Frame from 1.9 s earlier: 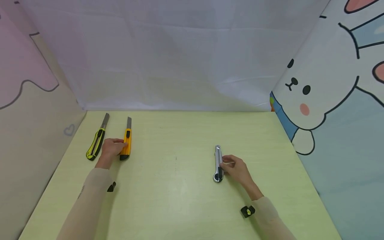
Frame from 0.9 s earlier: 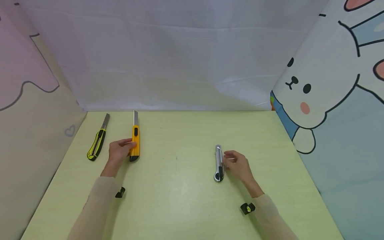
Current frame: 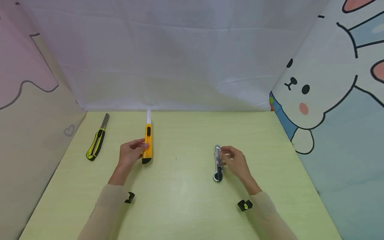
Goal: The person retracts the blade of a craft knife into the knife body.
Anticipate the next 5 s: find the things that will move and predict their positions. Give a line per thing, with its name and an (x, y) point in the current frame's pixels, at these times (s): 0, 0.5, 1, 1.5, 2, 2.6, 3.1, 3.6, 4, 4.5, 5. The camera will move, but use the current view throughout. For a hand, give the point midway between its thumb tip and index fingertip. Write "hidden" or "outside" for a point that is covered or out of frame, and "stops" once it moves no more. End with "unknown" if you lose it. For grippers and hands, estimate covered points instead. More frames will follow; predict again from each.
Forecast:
orange-yellow craft knife: (148, 141) (155, 143) (164, 146) (169, 149) (175, 151) (181, 153) (186, 155) (190, 157) (193, 159) (195, 160) (196, 160)
left hand: (146, 142) (152, 143) (160, 147) (166, 149) (173, 152) (179, 154) (184, 156) (187, 158) (190, 159) (193, 160) (193, 161)
right hand: (219, 152) (214, 151) (211, 150) (205, 149) (201, 148) (199, 147) (196, 145) stops

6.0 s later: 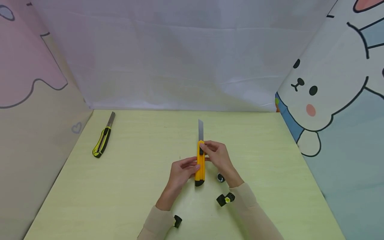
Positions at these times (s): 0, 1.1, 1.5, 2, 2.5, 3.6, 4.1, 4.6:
left hand: (198, 162) (198, 161) (198, 161) (199, 158) (199, 158) (199, 156) stops

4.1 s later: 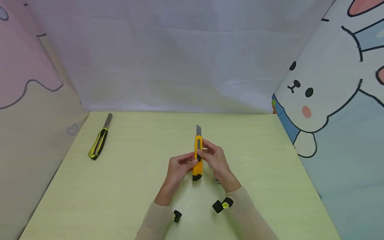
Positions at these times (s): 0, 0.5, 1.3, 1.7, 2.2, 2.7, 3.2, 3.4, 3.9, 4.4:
right hand: (198, 144) (196, 146) (196, 147) stops

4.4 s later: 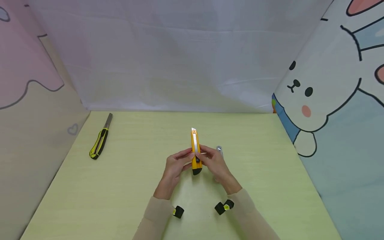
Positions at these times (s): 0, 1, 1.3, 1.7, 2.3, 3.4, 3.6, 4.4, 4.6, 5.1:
orange-yellow craft knife: (196, 152) (196, 153) (196, 153) (195, 152) (193, 154) (189, 159) (189, 160) (189, 162) stops
left hand: (193, 151) (193, 152) (192, 152) (191, 151) (189, 152) (187, 158) (187, 160) stops
right hand: (195, 149) (194, 150) (194, 151) (193, 151) (193, 152) (190, 158) (190, 159) (189, 161) stops

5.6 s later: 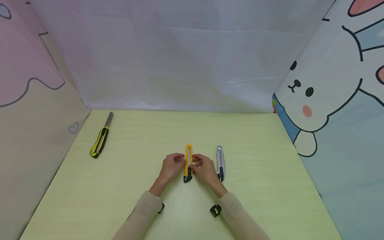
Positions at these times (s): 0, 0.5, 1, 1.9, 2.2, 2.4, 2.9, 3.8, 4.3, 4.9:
left hand: (184, 159) (178, 154) (168, 151) (146, 144) (138, 141) (132, 140) (121, 139) (103, 139) (97, 138) (96, 142)

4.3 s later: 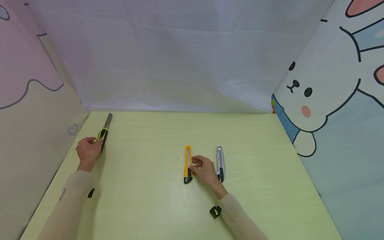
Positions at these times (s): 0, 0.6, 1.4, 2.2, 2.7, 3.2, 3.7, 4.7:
black and lime-green craft knife: (101, 139) (101, 140) (103, 140) (103, 141) (104, 143) (108, 143) (114, 140) (131, 139)
left hand: (96, 140) (95, 144) (97, 144) (97, 146) (102, 147) (107, 147) (113, 144) (127, 145)
right hand: (189, 163) (189, 163) (190, 163) (189, 163) (189, 163) (189, 163) (189, 163) (187, 156)

